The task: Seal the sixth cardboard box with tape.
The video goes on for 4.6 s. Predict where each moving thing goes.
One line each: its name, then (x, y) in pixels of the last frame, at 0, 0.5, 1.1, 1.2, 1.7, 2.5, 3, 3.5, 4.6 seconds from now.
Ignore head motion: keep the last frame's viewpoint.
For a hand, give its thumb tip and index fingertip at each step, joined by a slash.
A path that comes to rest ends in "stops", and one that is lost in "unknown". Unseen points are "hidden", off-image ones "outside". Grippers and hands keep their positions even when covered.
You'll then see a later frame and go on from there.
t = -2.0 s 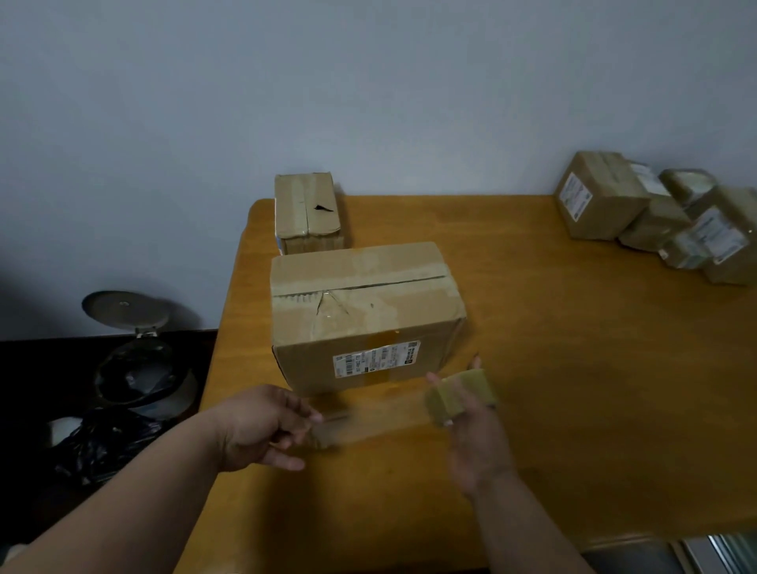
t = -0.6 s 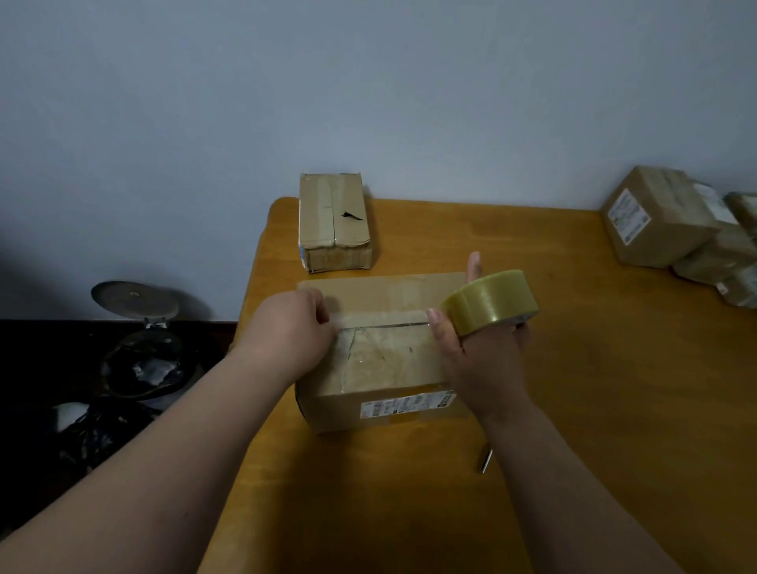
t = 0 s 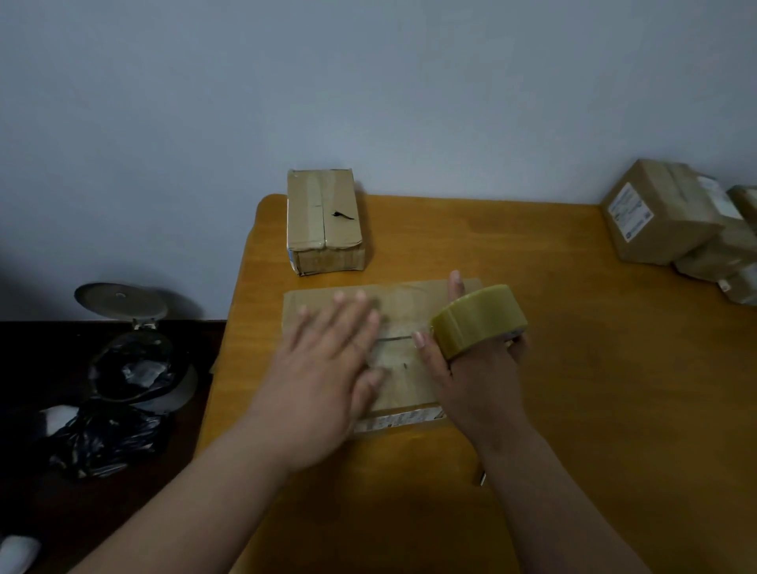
large cardboard box with labels: (384, 353) (383, 351) (398, 380) (398, 381) (399, 371) (387, 466) (395, 468) stops
roll of clear packing tape: (478, 321) (481, 317) (489, 310) (496, 306) (505, 312) (468, 306) (491, 310) (459, 304) (451, 301)
slim metal utility knife: (481, 476) (481, 476) (481, 476) (481, 476) (481, 476) (481, 476) (481, 476) (502, 446) (522, 485)
left hand: (382, 374)/(376, 304) (408, 409)/(402, 335) (464, 346)/(480, 312) (463, 344)/(479, 311) (452, 357)/(422, 290) (461, 363)/(465, 313) (470, 360)/(480, 356) (457, 354)/(463, 337) (451, 349)/(456, 328)
right hand: (418, 332)/(464, 270) (424, 323)/(471, 264) (442, 342)/(440, 316) (449, 336)/(447, 333) (464, 336)/(461, 326) (445, 352)/(438, 336) (458, 351)/(465, 349) (474, 476)/(488, 486) (519, 502)/(484, 456)

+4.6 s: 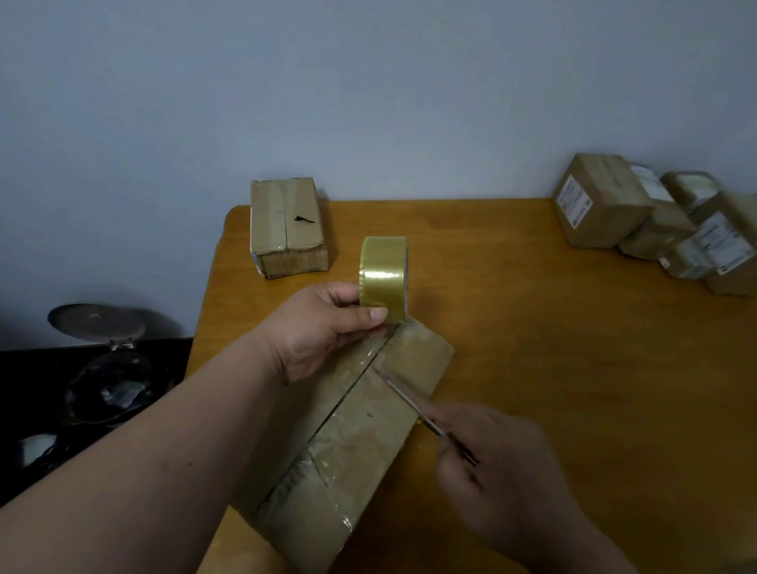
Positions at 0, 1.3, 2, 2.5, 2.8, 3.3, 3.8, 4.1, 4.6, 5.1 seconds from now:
large cardboard box with labels: (341, 436) (341, 436) (328, 431) (316, 428) (291, 446) (236, 520) stops
roll of clear packing tape: (383, 278) (340, 251) (238, 364) (202, 343) (238, 322) (261, 383) (215, 431) (211, 443) (203, 458) (331, 384)
slim metal utility knife: (423, 414) (453, 423) (450, 455) stops
left hand: (382, 318)/(393, 303) (353, 286)/(359, 273) (221, 356)/(212, 332) (174, 349)/(183, 323) (198, 344)/(215, 298) (207, 446)/(248, 370) (188, 500)/(189, 488) (162, 530)/(179, 484) (184, 510)/(183, 486) (205, 506)/(203, 492)
right hand: (439, 441)/(413, 409) (451, 452)/(454, 432) (364, 359)/(408, 301) (402, 344)/(415, 315) (358, 308)/(368, 274) (264, 392)/(240, 347) (214, 431)/(187, 404) (211, 439)/(186, 413) (190, 489)/(180, 418) (326, 386)/(275, 338)

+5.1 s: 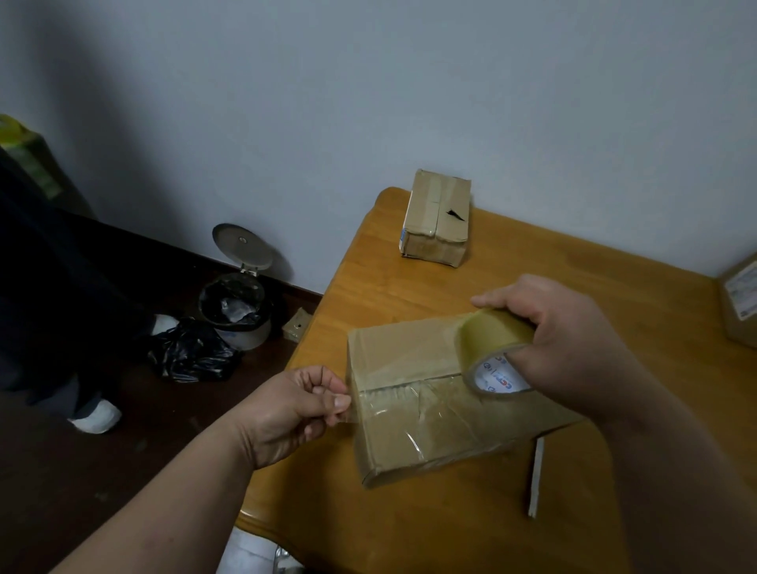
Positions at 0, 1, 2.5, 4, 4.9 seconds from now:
large cardboard box with labels: (444, 396) (460, 383) (524, 410) (635, 405) (612, 395)
roll of clear packing tape: (497, 353) (501, 358) (653, 481) (595, 292) outside
left hand: (348, 408)/(344, 398) (439, 457)/(413, 359) (455, 432)/(437, 327) (499, 317)/(499, 306) (487, 351)/(502, 287)
right hand: (488, 354)/(463, 296) (502, 358)/(470, 303) (597, 427)/(625, 441) (641, 269)/(619, 267) outside/(752, 367)

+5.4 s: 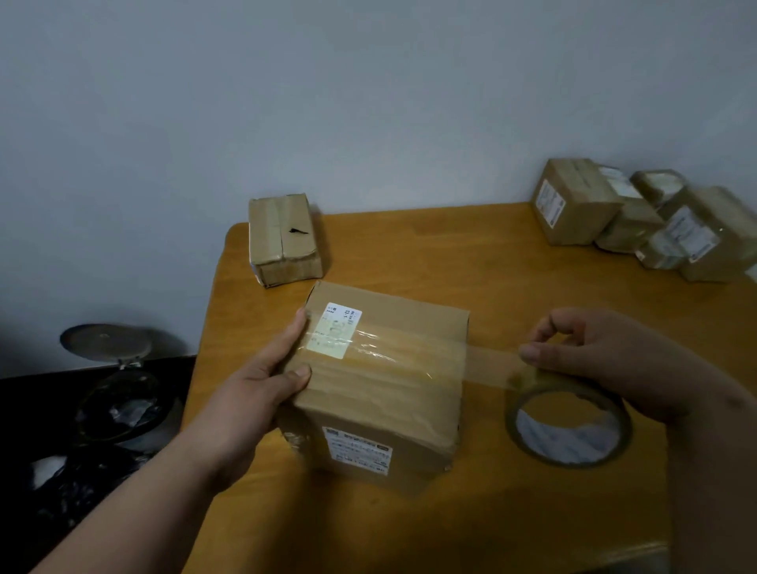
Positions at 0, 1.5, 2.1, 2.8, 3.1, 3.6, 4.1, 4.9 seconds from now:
large cardboard box with labels: (378, 381) (336, 418) (338, 406) (341, 406) (322, 387) (347, 395) (337, 381) (349, 362)
roll of clear packing tape: (568, 417) (279, 359) (498, 437) (479, 454) (456, 407) (323, 301) (344, 318) (473, 424)
left hand: (306, 362)/(304, 303) (252, 386)/(254, 341) (258, 391)/(255, 340) (350, 483)/(336, 358) (305, 449)/(292, 341) (293, 383)/(261, 286) (303, 372)/(279, 287) (311, 373)/(282, 294)
right hand: (522, 354)/(524, 354) (282, 342)/(296, 359) (468, 378)/(491, 414) (477, 447)/(464, 445) (471, 410)/(442, 398) (322, 255)/(307, 278) (344, 293)/(341, 301) (457, 380)/(439, 358)

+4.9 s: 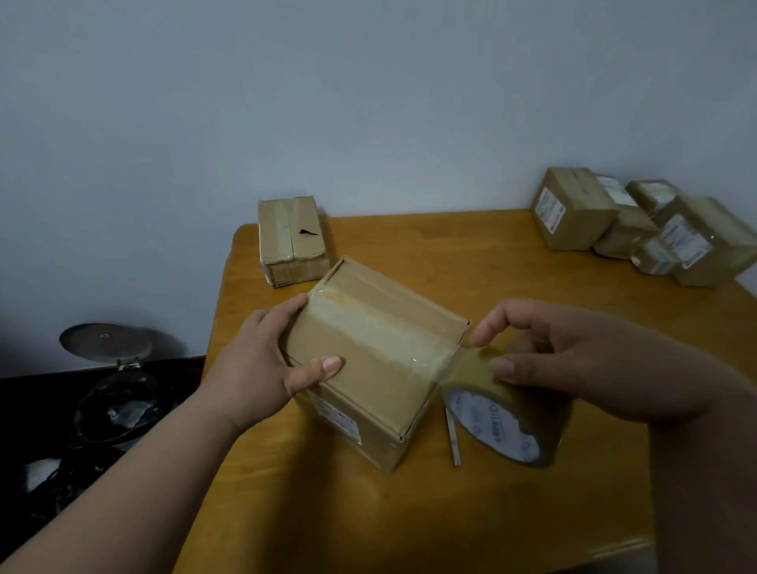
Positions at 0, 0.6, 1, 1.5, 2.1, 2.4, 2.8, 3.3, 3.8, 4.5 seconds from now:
large cardboard box with labels: (373, 355) (383, 356) (346, 344) (386, 465) (401, 471) (393, 463) (394, 462) (396, 461) (386, 430) (404, 416)
roll of clear packing tape: (506, 406) (480, 411) (434, 357) (332, 361) (385, 418) (434, 454) (486, 524) (483, 517) (465, 446) (441, 362)
left hand: (340, 364)/(305, 290) (364, 375)/(324, 284) (321, 317)/(292, 282) (315, 403)/(328, 374) (327, 408)/(337, 353) (329, 406)/(334, 351) (330, 402)/(343, 354) (393, 512)/(401, 412) (392, 476)/(373, 375) (399, 381)/(415, 308)
right hand: (491, 365)/(470, 346) (480, 383)/(471, 356) (454, 333)/(431, 342) (315, 321)/(316, 347) (374, 389)/(375, 406) (431, 440)/(414, 362) (448, 465)/(439, 461) (455, 461)/(446, 452) (463, 421)/(445, 395) (435, 315)/(417, 300)

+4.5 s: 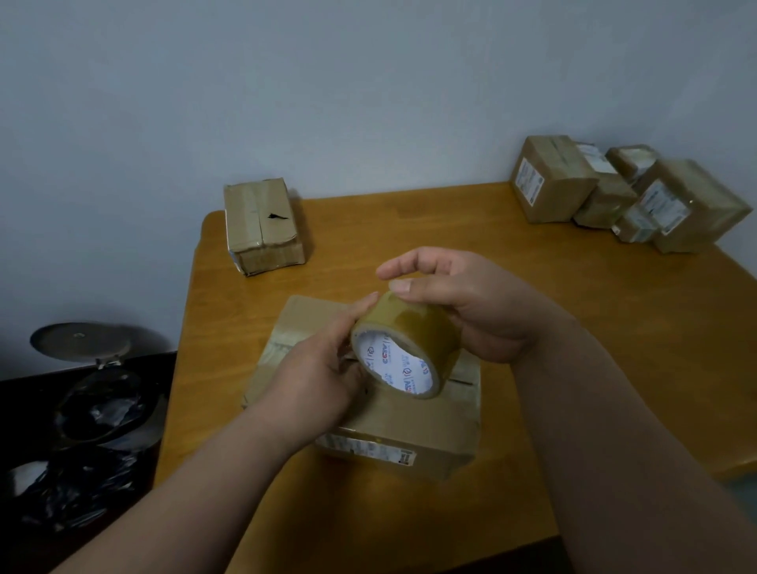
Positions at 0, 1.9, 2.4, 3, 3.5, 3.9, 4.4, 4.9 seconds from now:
large cardboard box with labels: (373, 402) (400, 379) (400, 379) (360, 373) (354, 366) (358, 362) stops
roll of clear packing tape: (405, 346) (326, 324) (318, 318) (309, 280) (286, 279) (282, 280) (280, 282) (277, 285)
slim metal utility knife: hidden hidden (522, 308) (414, 323) (401, 303) (395, 286) (362, 312) (357, 311)
left hand: (366, 367)/(377, 290) (368, 319)/(374, 328) (339, 319)/(357, 323) (326, 289)/(340, 294) (300, 283)/(322, 293) (297, 279)/(321, 295) (293, 278)/(317, 287) (294, 277)/(315, 290)
right hand: (391, 297)/(376, 282) (459, 413)/(459, 400) (519, 343)/(521, 325) (439, 338)/(439, 352) (415, 304)/(416, 306) (413, 296)/(420, 309) (389, 297)/(391, 304) (383, 288)/(381, 299)

